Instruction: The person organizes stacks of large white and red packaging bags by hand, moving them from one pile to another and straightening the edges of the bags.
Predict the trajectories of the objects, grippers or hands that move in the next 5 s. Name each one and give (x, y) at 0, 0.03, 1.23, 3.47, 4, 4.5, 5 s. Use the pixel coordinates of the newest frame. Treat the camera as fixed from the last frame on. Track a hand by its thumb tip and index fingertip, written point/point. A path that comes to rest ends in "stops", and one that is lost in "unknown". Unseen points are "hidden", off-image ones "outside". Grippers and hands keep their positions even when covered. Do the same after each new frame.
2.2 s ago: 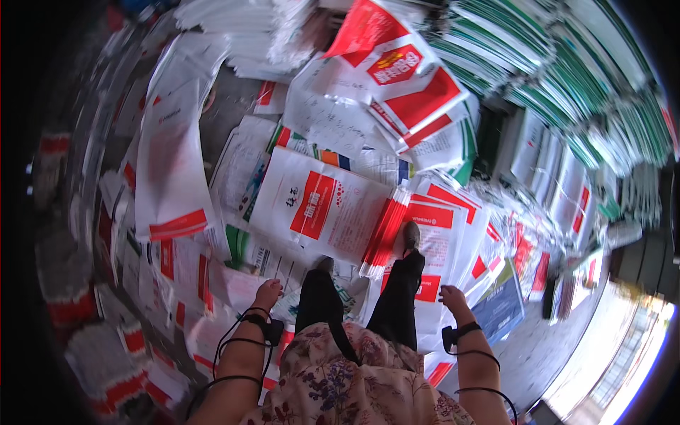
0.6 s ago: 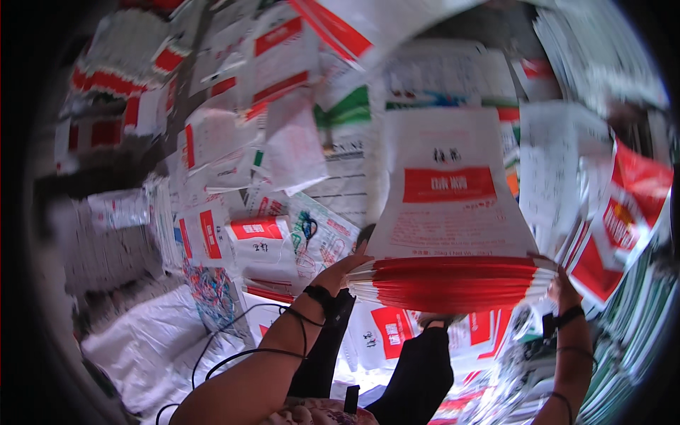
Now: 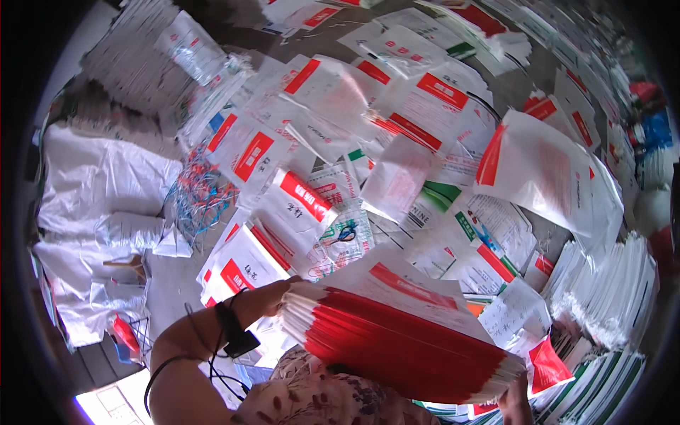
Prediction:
stack of white and red printed bags: (402, 324) (395, 322) (233, 110) outside outside outside outside
left hand: (306, 285)/(316, 291) (296, 288)/(307, 294) (161, 170)/(178, 168) unknown
right hand: (515, 364)/(504, 359) (511, 357)/(499, 353) (301, 52)/(294, 70) outside outside outside outside

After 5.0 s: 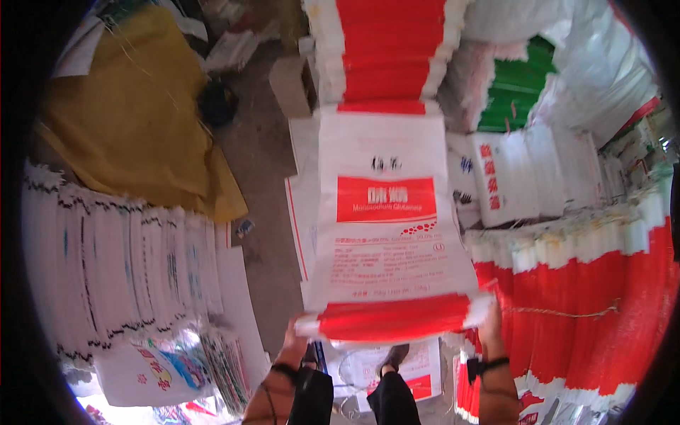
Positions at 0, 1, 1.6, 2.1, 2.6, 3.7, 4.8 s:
stack of white and red printed bags: (389, 228) (380, 234) (385, 222) (407, 215) (398, 212) (385, 176) (388, 161)
left hand: (294, 318)/(306, 312) (310, 347)/(310, 333) (321, 338)/(320, 322) (316, 275)/(315, 278) (337, 171)/(331, 182) (306, 159)/(312, 159) (334, 142)/(331, 144)
right hand: (495, 299)/(481, 297) (479, 306)/(469, 309) (482, 292)/(474, 292) (470, 261)/(468, 256) (451, 168)/(461, 168) (459, 179)/(461, 174) (443, 129)/(450, 128)

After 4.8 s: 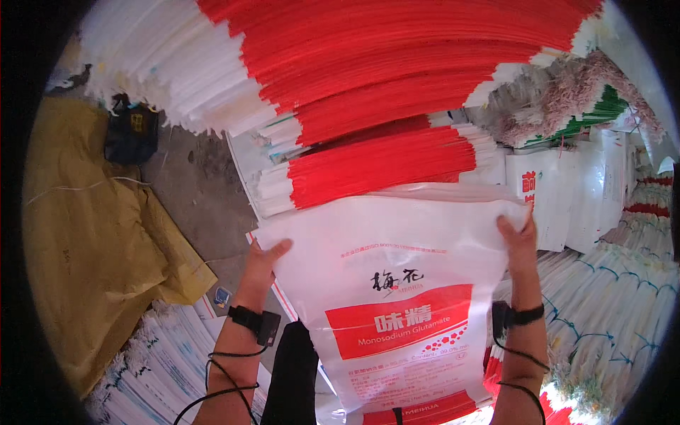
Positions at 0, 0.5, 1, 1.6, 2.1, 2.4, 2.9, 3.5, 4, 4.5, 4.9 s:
stack of white and red printed bags: (398, 303) (394, 295) (395, 295) (391, 298) (393, 302) (392, 301) (384, 301) (376, 319) (397, 322) (406, 341) (391, 340)
left hand: (289, 241)/(283, 226) (283, 223)/(279, 213) (284, 220)/(278, 212) (290, 221)/(288, 204) (291, 215)/(289, 200) (294, 205)/(292, 194) (291, 208)/(290, 196) (338, 226)/(333, 198) (320, 267)/(312, 244) (334, 406)/(335, 388) (319, 408)/(317, 392)
right hand: (499, 211)/(505, 194) (468, 175)/(475, 165) (470, 172)/(480, 162) (470, 166)/(468, 157) (453, 158)/(479, 156) (464, 154)/(494, 152) (392, 170)/(425, 159) (385, 165)/(427, 156) (374, 337)/(390, 319) (436, 423)/(451, 416) (428, 407)/(424, 401)

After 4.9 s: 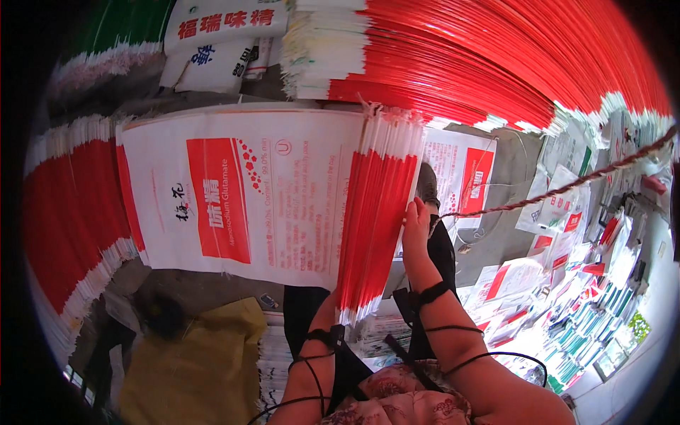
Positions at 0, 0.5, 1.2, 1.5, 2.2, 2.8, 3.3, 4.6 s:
stack of white and red printed bags: (278, 207) (282, 208) (271, 211) (273, 203) (279, 197) (289, 191) (307, 204) (297, 211)
left hand: (344, 305)/(333, 292) (323, 343)/(314, 335) (249, 288)/(274, 279) (328, 276)/(295, 252) (410, 198)/(422, 175) (394, 190)/(396, 180) (391, 171)/(382, 168) (373, 151)/(373, 135)
right hand: (416, 203)/(414, 198) (389, 209)/(369, 203) (363, 174)/(343, 175) (372, 171)/(372, 155) (377, 181)/(385, 155) (380, 222)/(404, 211) (364, 223)/(383, 204) (366, 242)/(378, 225)

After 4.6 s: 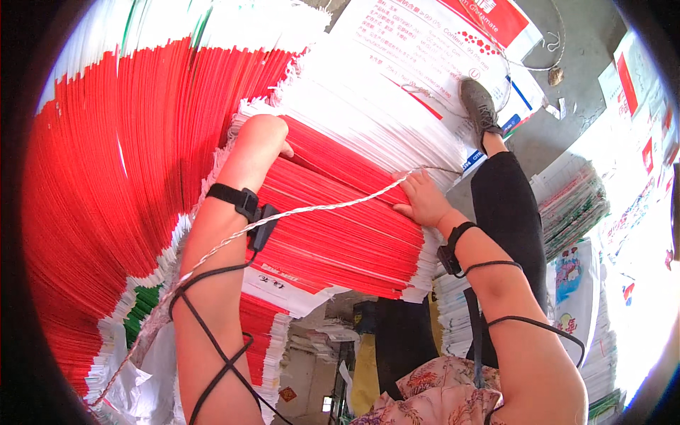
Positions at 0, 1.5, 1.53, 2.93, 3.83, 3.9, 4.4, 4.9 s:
stack of white and red printed bags: (319, 234) (310, 218) (308, 221) (281, 238) (274, 275) (274, 275) (282, 261) (286, 257)
left hand: (288, 153)/(272, 145) (266, 155)/(215, 157) (266, 153)/(215, 154) (271, 148)/(217, 151) (283, 231)/(271, 218) (259, 224)/(247, 213) (216, 167)/(229, 157) (220, 214)/(230, 200)
right hand: (394, 207)/(397, 175) (399, 205)/(395, 175) (399, 205)/(395, 175) (382, 240)/(387, 201) (372, 221)/(363, 200) (362, 210)/(352, 187) (363, 231)/(357, 217) (351, 172)/(345, 159)

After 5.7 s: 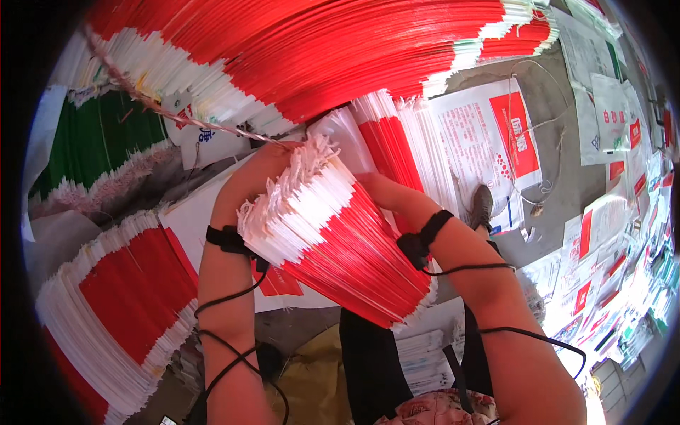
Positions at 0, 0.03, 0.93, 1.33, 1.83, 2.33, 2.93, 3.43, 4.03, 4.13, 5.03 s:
stack of white and red printed bags: (319, 239) (322, 239) (326, 245) (350, 226) (353, 222) (348, 217) (337, 220) (353, 206) (352, 207) (349, 206) (377, 184)
left hand: (305, 153)/(316, 153) (306, 153)/(317, 155) (296, 130)/(306, 146) (319, 105)/(323, 126) (318, 77)/(315, 101) (316, 145)/(320, 134) (356, 214)/(343, 208) (333, 208)/(320, 202) (325, 211)/(315, 204) (320, 212)/(310, 205) (386, 164)/(336, 135)
right hand: (345, 186)/(337, 185) (351, 193)/(342, 192) (416, 292)/(412, 291) (415, 301)/(405, 297) (416, 299)/(410, 292) (458, 266)/(454, 262) (406, 210)/(413, 204) (402, 193)/(395, 189) (401, 202)/(386, 179) (402, 205)/(389, 181) (397, 156)/(404, 127)

